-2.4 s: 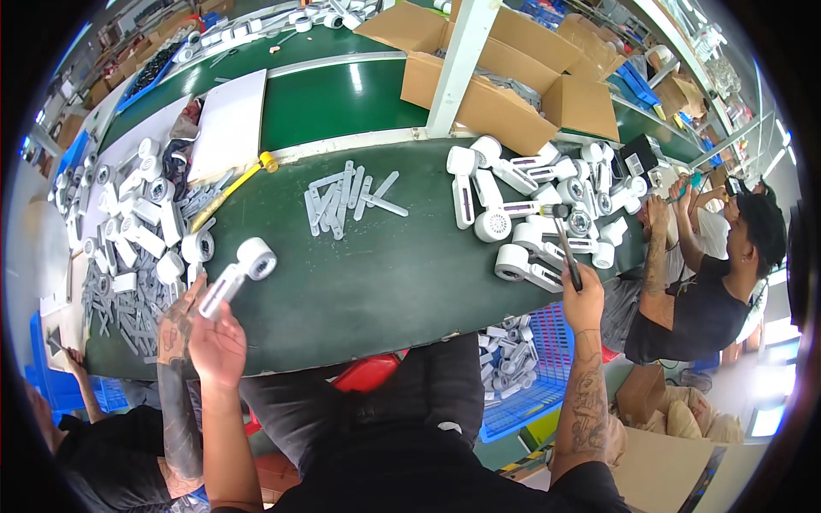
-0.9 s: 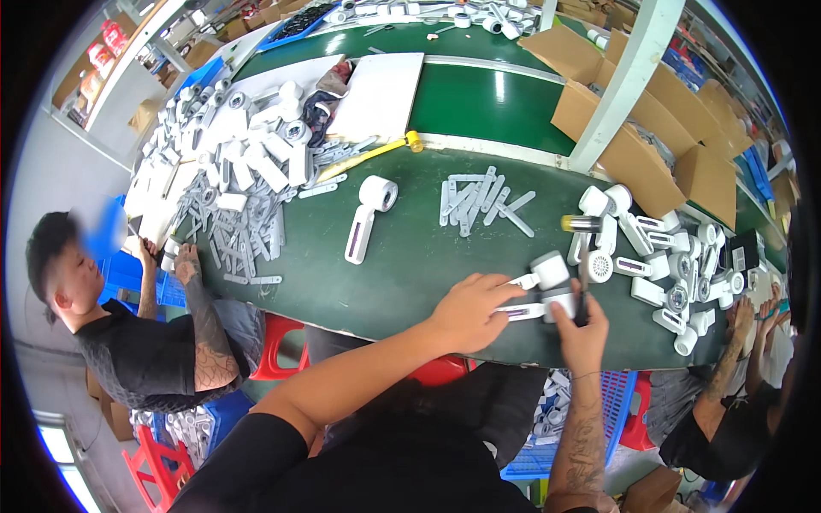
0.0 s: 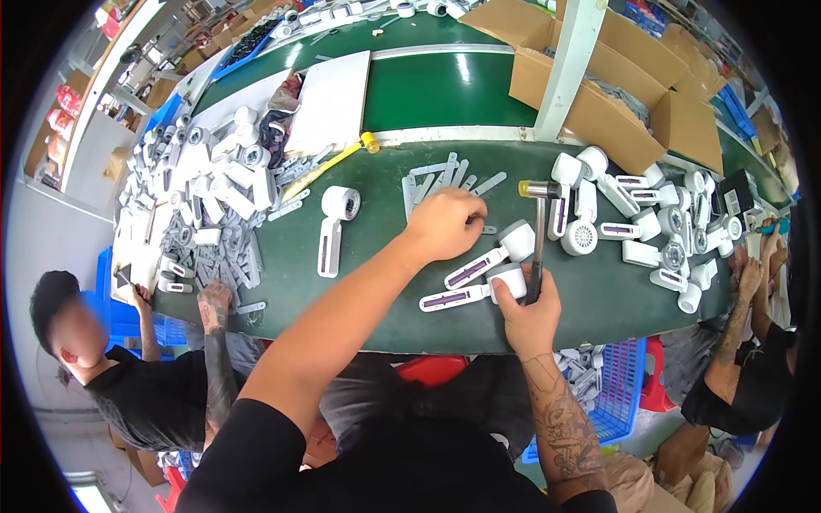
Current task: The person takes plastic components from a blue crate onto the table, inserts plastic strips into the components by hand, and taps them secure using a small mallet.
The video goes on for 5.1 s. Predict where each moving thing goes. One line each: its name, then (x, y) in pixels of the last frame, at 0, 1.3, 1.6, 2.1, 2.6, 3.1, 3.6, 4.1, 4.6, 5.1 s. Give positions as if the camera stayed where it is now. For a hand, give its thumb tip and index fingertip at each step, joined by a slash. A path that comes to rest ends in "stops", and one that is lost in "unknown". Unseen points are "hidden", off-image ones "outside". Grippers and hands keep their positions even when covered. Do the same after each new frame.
small metal-shafted mallet with black grip: (539, 237) (542, 304) (514, 311) (486, 324) (462, 325) (574, 280) (508, 181) (520, 221) (525, 223) (515, 211)
white handheld fan body: (477, 292) (488, 291) (486, 291) (482, 293) (485, 293) (427, 313) (254, 283) stops
white handheld fan body: (493, 256) (493, 256) (493, 256) (493, 256) (493, 256) (493, 256) (484, 253) (484, 283) (482, 284) (479, 274)
gray plastic strip: (485, 230) (462, 297) (460, 298) (456, 300) (461, 298) (407, 318) hidden hidden hidden hidden
gray plastic strip: (489, 183) (489, 183) (489, 183) (489, 183) (489, 183) (489, 183) (489, 183) (489, 183) (480, 177) (461, 275)
left hand: (474, 220)/(473, 214) (471, 300)/(469, 295) (474, 303)/(468, 293) (452, 314)/(442, 300) (451, 313)/(438, 288) (390, 329)/(392, 311) (237, 322)/(250, 317) (438, 325)/(439, 326) (469, 175)/(459, 179) (457, 278)/(462, 267)
right hand: (496, 283)/(523, 273) (551, 357)/(555, 322) (535, 358)/(537, 322) (524, 369)/(526, 335) (501, 368)/(491, 335) (554, 327)/(571, 301) (500, 229)/(521, 202) (501, 269)/(528, 252) (499, 268)/(526, 257) (487, 260)/(515, 246)

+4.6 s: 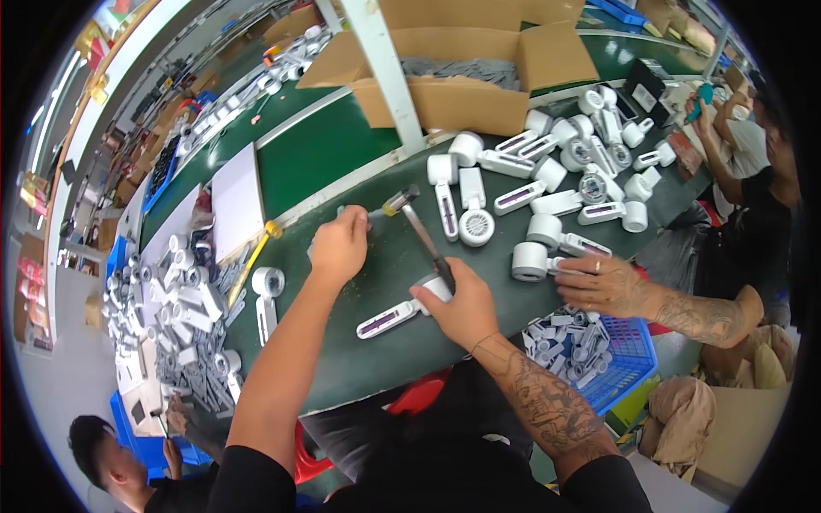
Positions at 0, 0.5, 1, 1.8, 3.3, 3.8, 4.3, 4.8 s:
small metal-shafted mallet with black grip: (425, 237) (411, 232) (415, 230) (446, 308) (518, 260) (589, 223) (598, 221) (576, 258)
white handheld fan body: (405, 310) (391, 305) (389, 307) (374, 314) (340, 338) (286, 364) (220, 374) (220, 374)
gray plastic strip: (375, 214) (385, 310) (379, 316) (382, 315) (365, 325) hidden hidden hidden
left hand: (363, 218)/(358, 224) (384, 314)/(384, 303) (394, 309)/(391, 299) (391, 317)/(380, 301) (367, 342)/(357, 330) (302, 374)/(297, 360) (238, 394)/(237, 389) (272, 327)/(254, 311)
right hand: (416, 290)/(442, 267) (404, 286)/(428, 261) (406, 284)/(432, 259) (481, 342)/(466, 311) (527, 295)/(528, 276) (594, 258)/(594, 249) (605, 254)/(604, 234) (570, 286)/(574, 263)

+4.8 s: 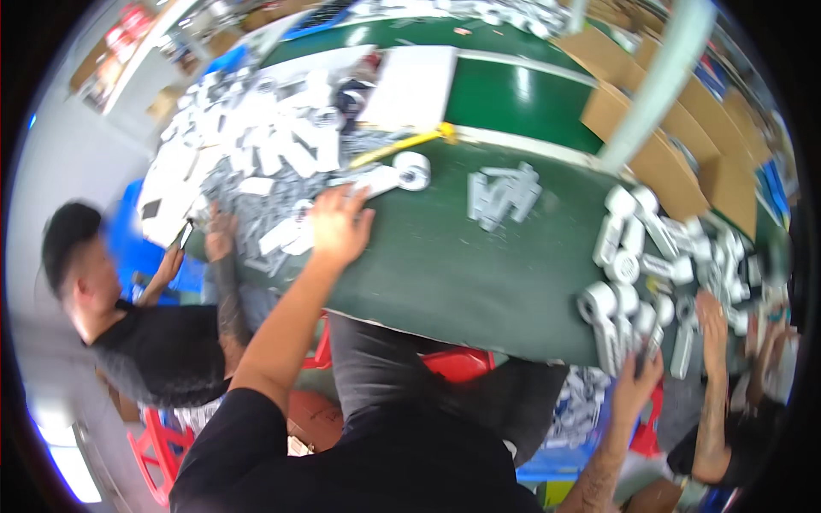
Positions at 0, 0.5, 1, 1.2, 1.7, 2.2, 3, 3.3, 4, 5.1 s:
small metal-shafted mallet with black grip: (649, 340) (622, 287) (603, 293) (594, 293) (561, 276) (552, 261) (550, 266) (548, 337) (550, 322) (612, 309)
white handheld fan body: hidden (563, 311) (561, 344) (544, 327) (512, 309) (507, 300) (512, 301) (511, 300) (501, 298) (443, 305)
white handheld fan body: hidden (521, 320) (540, 292) (544, 282) (505, 259) stops
white handheld fan body: hidden (516, 285) (559, 268) (563, 260) (540, 240) stops
white handheld fan body: hidden (485, 278) (540, 242) (542, 233) (525, 216) stops
gray plastic strip: hidden hidden hidden hidden (479, 202) (484, 236) (492, 304) (490, 303) (480, 299) (418, 305)
left hand: (371, 214)/(366, 189) (518, 359)/(521, 290) (530, 304)/(561, 271) (531, 281)/(558, 256) (466, 197)/(480, 197) (471, 247)/(491, 223) (499, 309)/(500, 302) (498, 310)/(497, 302) (479, 307)/(475, 285) (411, 313)/(406, 297)
right hand: (631, 357)/(644, 343) (598, 319)/(608, 296) (579, 329)/(593, 312) (560, 326)/(582, 335) (527, 311)/(560, 322) (521, 300)/(554, 311) (537, 310)/(557, 311) (550, 382)/(555, 356) (548, 375)/(557, 339) (594, 338)/(597, 345)

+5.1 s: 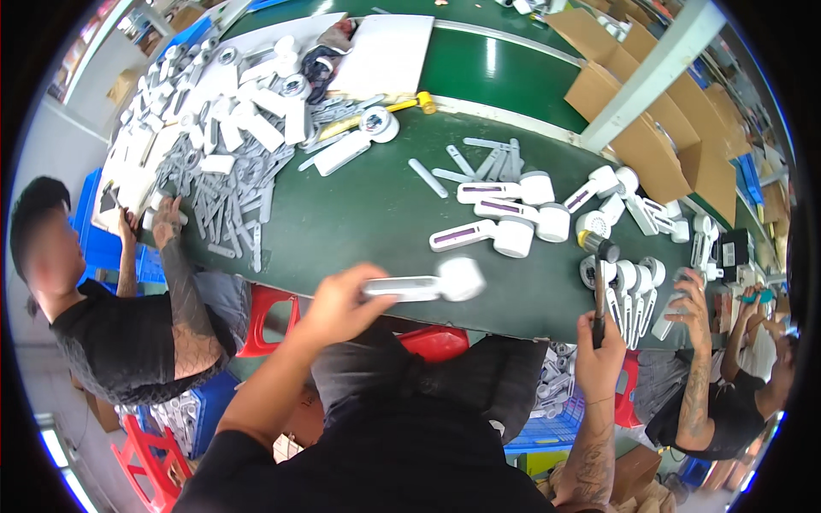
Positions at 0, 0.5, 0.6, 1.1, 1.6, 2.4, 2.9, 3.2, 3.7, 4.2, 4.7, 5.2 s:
small metal-shafted mallet with black grip: (599, 289) (527, 208) (515, 209) (533, 262) (534, 262) (505, 231) (501, 227) (497, 226) (501, 231) (529, 276) (511, 278) (493, 287)
white handheld fan body: (427, 286) (277, 196) (272, 186) stops
white handheld fan body: (486, 233) (485, 233) (484, 232) (496, 283) (495, 281) (470, 257) (480, 253) (479, 252) (480, 254) (482, 254) (481, 255) (482, 262)
gray plastic strip: (428, 178) (428, 178) (428, 178) (428, 178) (414, 137) (406, 208) (465, 254) (466, 255) (462, 257) (456, 254) (454, 255) (450, 263)
left hand: (391, 296)/(385, 278) (273, 215)/(265, 208) (367, 193)/(370, 186) (351, 157)/(343, 151) (395, 141)/(410, 130) (408, 218)/(409, 206) (467, 254)/(474, 238) (462, 252)/(466, 241) (460, 253)/(464, 244) (466, 253)/(467, 245) (468, 260)/(463, 252) (454, 274)/(447, 259)
right hand: (581, 318)/(584, 324) (509, 244)/(526, 225) (503, 245)/(521, 227) (515, 294)/(530, 274) (516, 293)/(531, 273) (492, 266)/(507, 246) (490, 263)/(506, 242) (489, 264)/(503, 239) (490, 265)/(505, 240) (535, 319)/(539, 301) (520, 319)/(526, 302) (514, 324)/(524, 318)

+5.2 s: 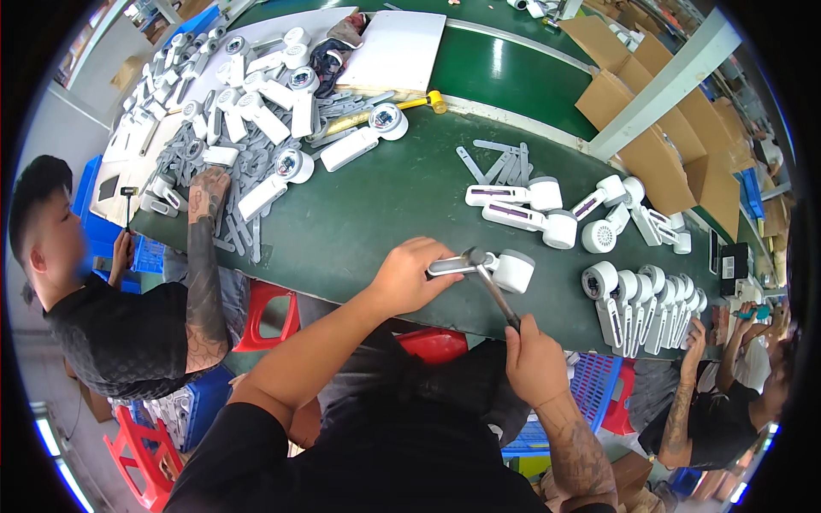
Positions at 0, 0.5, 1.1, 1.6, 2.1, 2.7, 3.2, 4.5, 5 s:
small metal-shafted mallet with black grip: (495, 291) (473, 289) (600, 272) (553, 194) (523, 223) (510, 218) (532, 280) (513, 271) (487, 270)
white handheld fan body: (485, 265) (484, 266) (367, 251) (286, 194) stops
white handheld fan body: (534, 222) (534, 222) (534, 222) (532, 221) (506, 256) (505, 254) (504, 254) (499, 253) (491, 249)
gray plastic strip: (471, 165) (471, 165) (471, 165) (471, 165) (459, 148) (485, 256) (474, 254) (469, 253) (465, 247)
left hand: (456, 277)/(449, 261) (456, 278)/(442, 238) (328, 244)/(329, 234) (433, 175)/(435, 164) (451, 160)/(458, 147) (485, 255)/(491, 248) (485, 255)/(483, 248) (464, 269)/(460, 245) (461, 259)/(456, 233)
right hand: (515, 328)/(525, 323) (493, 327)/(507, 326) (580, 308)/(590, 299) (555, 228)/(567, 208) (524, 258)/(536, 233) (515, 258)/(528, 232) (543, 321)/(546, 296) (519, 316)/(528, 321) (502, 309)/(508, 313)

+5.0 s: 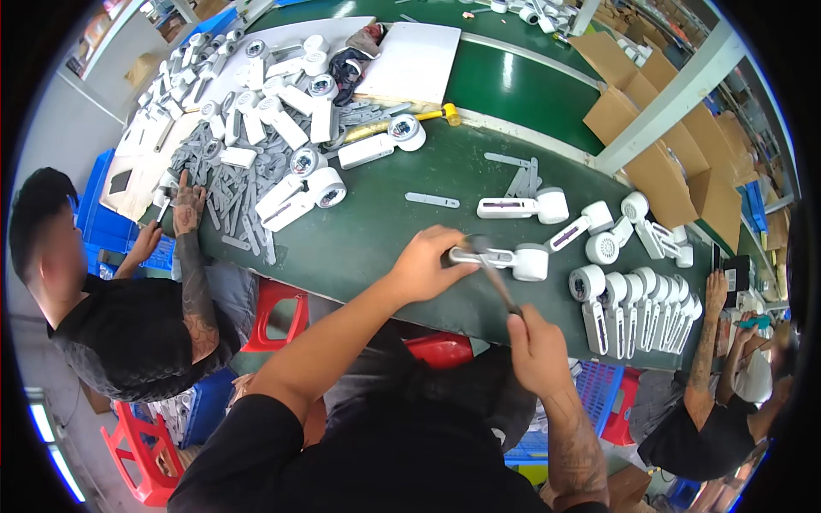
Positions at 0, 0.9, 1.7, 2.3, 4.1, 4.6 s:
small metal-shafted mallet with black grip: (498, 280) (539, 171) (509, 217) (542, 289) (487, 291) (571, 327)
white handheld fan body: (503, 259) (333, 203) (333, 203) (333, 203) (333, 203) hidden
white handheld fan body: (526, 206) (525, 210) (494, 259) (493, 257) (495, 257) (344, 198)
gray plastic strip: (432, 200) (449, 204) (479, 263) (472, 258) (465, 259) hidden
left hand: (473, 268)/(469, 243) (440, 206)/(438, 199) (482, 260)/(486, 252) (485, 263)/(483, 256) (460, 276)/(458, 251) (278, 228)/(290, 224)
right hand: (512, 317)/(516, 322) (551, 201)/(555, 183) (517, 253)/(524, 236) (549, 336)/(555, 304) (497, 330)/(504, 293) (545, 358)/(552, 349)

